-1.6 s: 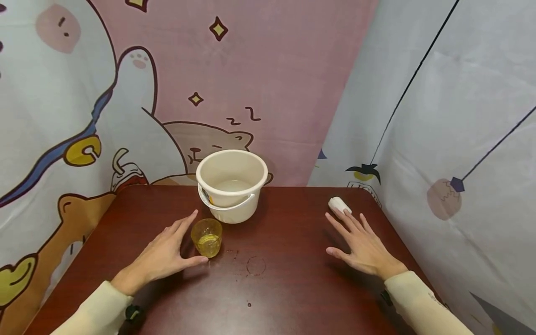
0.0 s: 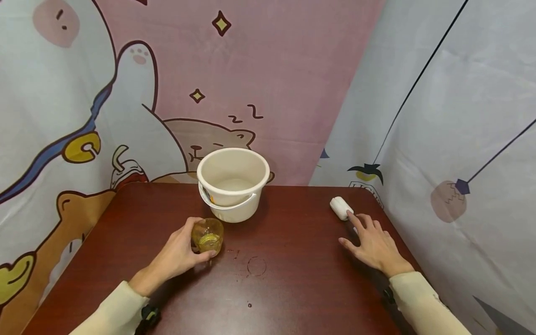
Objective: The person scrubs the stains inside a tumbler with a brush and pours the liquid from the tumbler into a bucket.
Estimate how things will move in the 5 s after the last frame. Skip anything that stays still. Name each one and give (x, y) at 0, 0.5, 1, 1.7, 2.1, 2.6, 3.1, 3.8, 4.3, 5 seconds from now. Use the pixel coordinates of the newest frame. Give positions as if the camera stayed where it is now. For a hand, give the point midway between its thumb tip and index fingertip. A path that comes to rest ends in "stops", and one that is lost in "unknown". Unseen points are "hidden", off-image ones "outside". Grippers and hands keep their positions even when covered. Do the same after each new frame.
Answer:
yellow translucent tumbler: (208, 237) (208, 237) (210, 237) (214, 239) (219, 242) (226, 245) (235, 246) (239, 246) stops
blue-handled brush with white sponge head: (353, 225) (353, 225) (355, 228) (356, 224) (356, 221) (348, 217) (335, 215) (308, 211) (292, 212) (282, 217)
left hand: (215, 238) (215, 238) (217, 239) (220, 241) (225, 244) (233, 248) (242, 249) (250, 246) stops
right hand: (350, 226) (361, 230) (366, 235) (369, 231) (368, 226) (361, 221) (346, 218) (325, 214) (307, 214) (293, 217)

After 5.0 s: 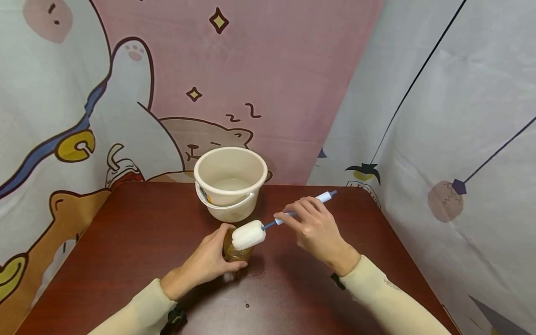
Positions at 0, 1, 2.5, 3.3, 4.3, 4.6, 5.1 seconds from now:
blue-handled brush with white sponge head: (282, 220) (270, 221) (254, 224) (255, 224) (248, 223) stops
right hand: (291, 217) (276, 217) (255, 228) (258, 231) (252, 228) stops

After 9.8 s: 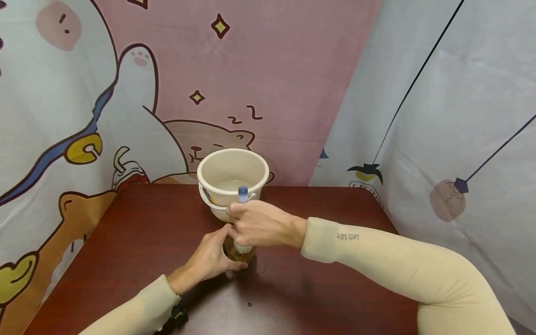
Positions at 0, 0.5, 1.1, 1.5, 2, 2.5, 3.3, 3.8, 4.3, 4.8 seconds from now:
blue-handled brush with white sponge head: (243, 221) (246, 219) (251, 218) (255, 219) (256, 222) (255, 223) (248, 222) (249, 220) (253, 217) (255, 220)
right hand: (243, 223) (248, 224) (259, 227) (262, 225) (258, 229) (258, 227) (252, 224) (252, 223) (260, 224) (260, 228)

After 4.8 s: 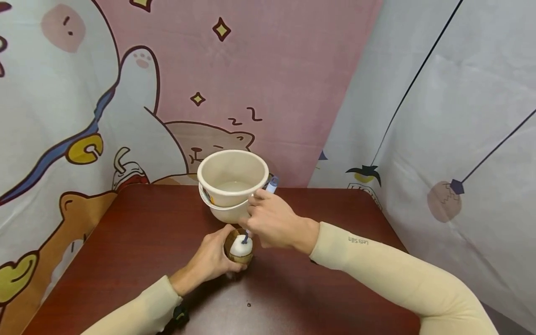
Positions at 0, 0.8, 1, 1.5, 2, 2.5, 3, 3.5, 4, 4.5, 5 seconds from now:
right hand: (260, 228) (259, 223) (259, 226) (254, 230) (254, 230) (258, 225) (262, 224) (263, 229) (259, 231) (257, 225) (250, 223)

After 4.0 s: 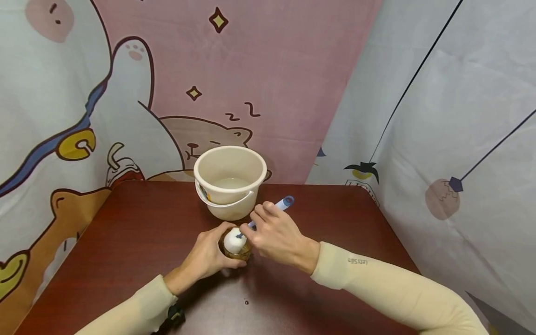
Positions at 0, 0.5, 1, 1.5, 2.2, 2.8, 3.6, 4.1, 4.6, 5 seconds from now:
blue-handled brush with white sponge head: (256, 223) (251, 221) (246, 219) (247, 214) (255, 218) (252, 221) (239, 218) (243, 215) (249, 216) (251, 220)
right hand: (258, 229) (255, 224) (248, 221) (253, 222) (257, 228) (250, 228) (240, 223) (245, 222) (254, 228) (250, 230)

